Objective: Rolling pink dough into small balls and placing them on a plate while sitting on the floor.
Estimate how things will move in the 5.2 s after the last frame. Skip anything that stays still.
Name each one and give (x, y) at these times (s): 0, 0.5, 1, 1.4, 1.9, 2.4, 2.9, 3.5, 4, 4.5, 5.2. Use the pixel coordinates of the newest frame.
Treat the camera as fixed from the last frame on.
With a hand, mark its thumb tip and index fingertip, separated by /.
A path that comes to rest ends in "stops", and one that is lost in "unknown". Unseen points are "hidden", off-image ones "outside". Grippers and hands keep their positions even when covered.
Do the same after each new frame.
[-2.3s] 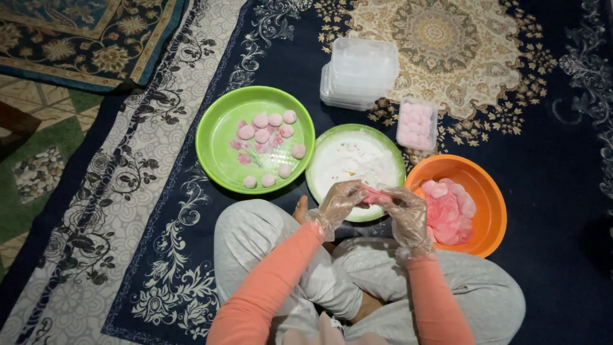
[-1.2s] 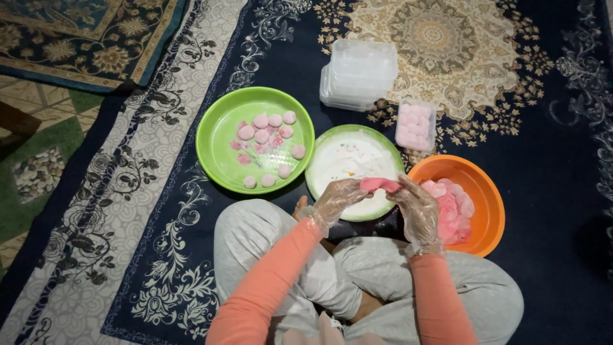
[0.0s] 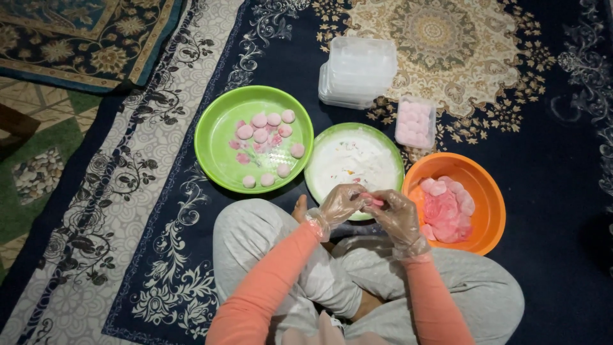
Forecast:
small piece of pink dough: (372, 199) (375, 195) (377, 190) (378, 182) (370, 193) (366, 199) (372, 195) (376, 190) (380, 183) (374, 190) (370, 201)
left hand: (371, 191)/(371, 195) (365, 183)/(368, 190) (360, 182)/(364, 185) (369, 187)/(369, 186) (373, 197)/(375, 187) (374, 200)/(372, 193) (367, 188)/(368, 196) (358, 181)/(361, 189) (364, 181)/(365, 184) (376, 197)/(372, 187) (360, 190)/(366, 193)
right hand: (362, 208)/(369, 192) (388, 192)/(393, 190) (400, 187)/(403, 189) (395, 193)/(398, 176) (370, 201)/(376, 188) (368, 199)/(365, 191) (369, 196)/(374, 190) (399, 187)/(401, 184) (395, 195)/(400, 176) (374, 197)/(385, 180) (359, 205)/(366, 191)

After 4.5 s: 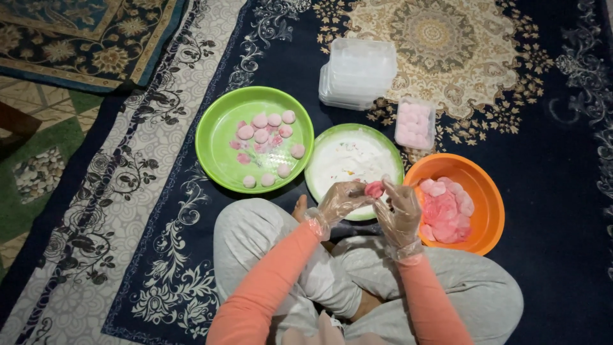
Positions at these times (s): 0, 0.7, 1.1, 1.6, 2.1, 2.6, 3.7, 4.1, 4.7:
small piece of pink dough: (374, 190) (370, 201) (374, 196) (376, 190) (379, 184) (376, 188) (374, 197) (374, 192) (378, 188)
left hand: (376, 197)/(372, 187) (360, 190)/(366, 193) (362, 188)/(366, 193) (361, 181)/(362, 189) (367, 182)/(367, 183) (375, 193)/(371, 189) (370, 190)/(369, 196) (362, 183)/(363, 194) (368, 183)/(367, 187)
right hand: (374, 197)/(385, 180) (360, 205)/(366, 191) (374, 196)/(382, 189) (398, 190)/(402, 184) (400, 192)/(403, 180) (372, 196)/(384, 178) (374, 199)/(381, 194) (392, 190)/(396, 190) (401, 189)/(398, 181)

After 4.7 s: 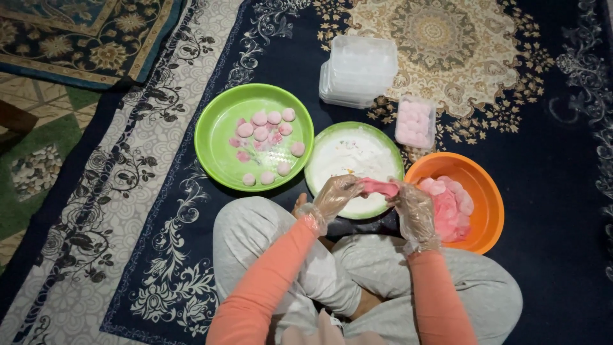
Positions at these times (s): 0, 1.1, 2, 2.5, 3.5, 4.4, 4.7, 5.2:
small piece of pink dough: (378, 187) (372, 203) (374, 190) (377, 185) (365, 186) (373, 193) (375, 189) (380, 190)
right hand: (401, 188)/(398, 179) (360, 205)/(366, 189) (393, 187)/(395, 184) (398, 186)/(395, 180) (369, 195)/(371, 189) (375, 196)/(381, 189) (392, 188)/(395, 187) (400, 186)/(398, 185)

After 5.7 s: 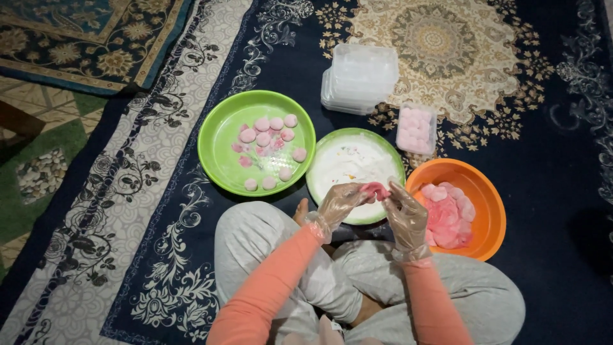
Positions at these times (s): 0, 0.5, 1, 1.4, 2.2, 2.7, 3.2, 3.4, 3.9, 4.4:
small piece of pink dough: (375, 190) (369, 199) (375, 203) (377, 199) (380, 190) (377, 191) (369, 206) (371, 205) (376, 199) (380, 195)
left hand: (373, 190)/(374, 187) (376, 200)/(379, 196) (375, 197)/(376, 202) (363, 193)/(368, 199) (366, 188)/(369, 193) (371, 193)/(373, 197) (377, 199)/(377, 201) (375, 195)/(376, 199) (363, 191)/(371, 197) (366, 187)/(372, 191)
right hand: (384, 199)/(394, 180) (368, 207)/(371, 188) (367, 209)/(371, 195) (383, 202)/(390, 197) (399, 194)/(398, 189) (376, 201)/(395, 179) (367, 205)/(363, 195) (365, 210)/(367, 197) (389, 200)/(393, 192) (402, 193)/(403, 184)

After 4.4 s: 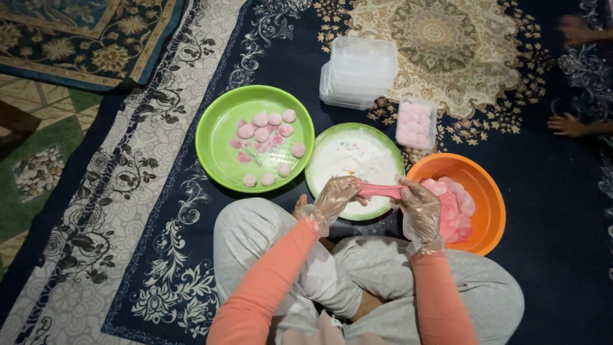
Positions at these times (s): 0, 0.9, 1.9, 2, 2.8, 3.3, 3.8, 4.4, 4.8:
small piece of pink dough: (379, 191) (375, 189) (374, 198) (374, 197) (376, 191) (376, 187) (370, 202) (379, 200) (387, 195)
left hand: (365, 183)/(371, 187) (377, 195)/(375, 183) (373, 192)/(375, 199) (370, 190)/(372, 197) (368, 189)/(367, 188) (365, 192)/(368, 190) (367, 190)/(372, 195) (375, 189)/(380, 194) (381, 190)/(382, 198)
right hand: (402, 188)/(403, 180) (374, 198)/(388, 174) (369, 204)/(374, 193) (376, 202)/(381, 195) (396, 193)/(396, 188) (381, 194)/(394, 175) (354, 209)/(366, 186) (363, 206)/(372, 189) (390, 189)/(395, 192)

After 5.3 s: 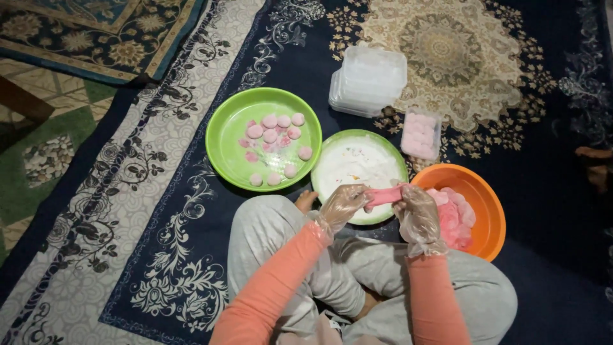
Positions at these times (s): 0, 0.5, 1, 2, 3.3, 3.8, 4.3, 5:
left hand: (371, 191)/(374, 201) (374, 187)/(379, 188) (384, 203)/(385, 198) (368, 191)/(372, 192) (379, 191)/(381, 190) (370, 194)/(375, 199) (375, 186)/(375, 193) (374, 184)/(375, 183)
right hand: (407, 188)/(407, 189) (398, 191)/(397, 179) (371, 205)/(380, 183) (394, 193)/(393, 196) (374, 200)/(390, 175) (369, 202)/(373, 191) (390, 194)/(395, 191) (395, 196)/(399, 181)

